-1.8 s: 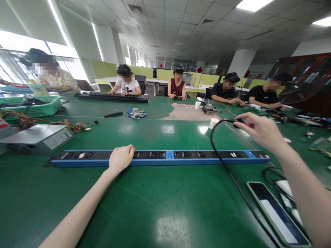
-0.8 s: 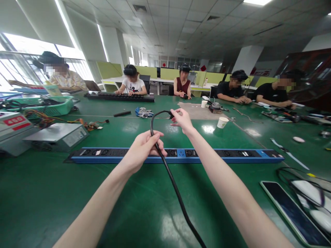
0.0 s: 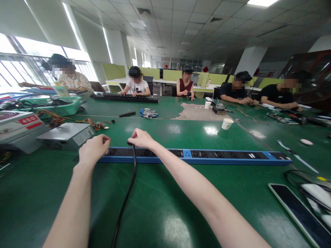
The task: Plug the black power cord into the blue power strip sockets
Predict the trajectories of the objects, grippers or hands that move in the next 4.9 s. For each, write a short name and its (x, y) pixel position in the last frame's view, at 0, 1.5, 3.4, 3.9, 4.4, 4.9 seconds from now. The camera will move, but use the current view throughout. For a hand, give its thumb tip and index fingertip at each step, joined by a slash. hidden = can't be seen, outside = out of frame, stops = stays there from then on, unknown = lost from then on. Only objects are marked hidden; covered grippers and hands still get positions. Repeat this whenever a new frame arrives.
black power cord: (132, 183) (105, 189) (117, 175) (108, 174) (117, 177) (128, 176)
right hand: (128, 142)/(133, 140) (112, 147)/(115, 144) (121, 129)/(125, 127) (137, 134)/(140, 136) (130, 144)/(128, 144) (129, 141)/(129, 142)

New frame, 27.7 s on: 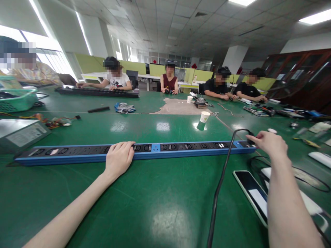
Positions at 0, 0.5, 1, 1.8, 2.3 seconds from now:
black power cord: (223, 174) (234, 176) (235, 176) (234, 175) hidden
right hand: (247, 136)/(256, 140) (248, 138)/(255, 143) (243, 138)/(251, 140) (238, 138)/(244, 138) unknown

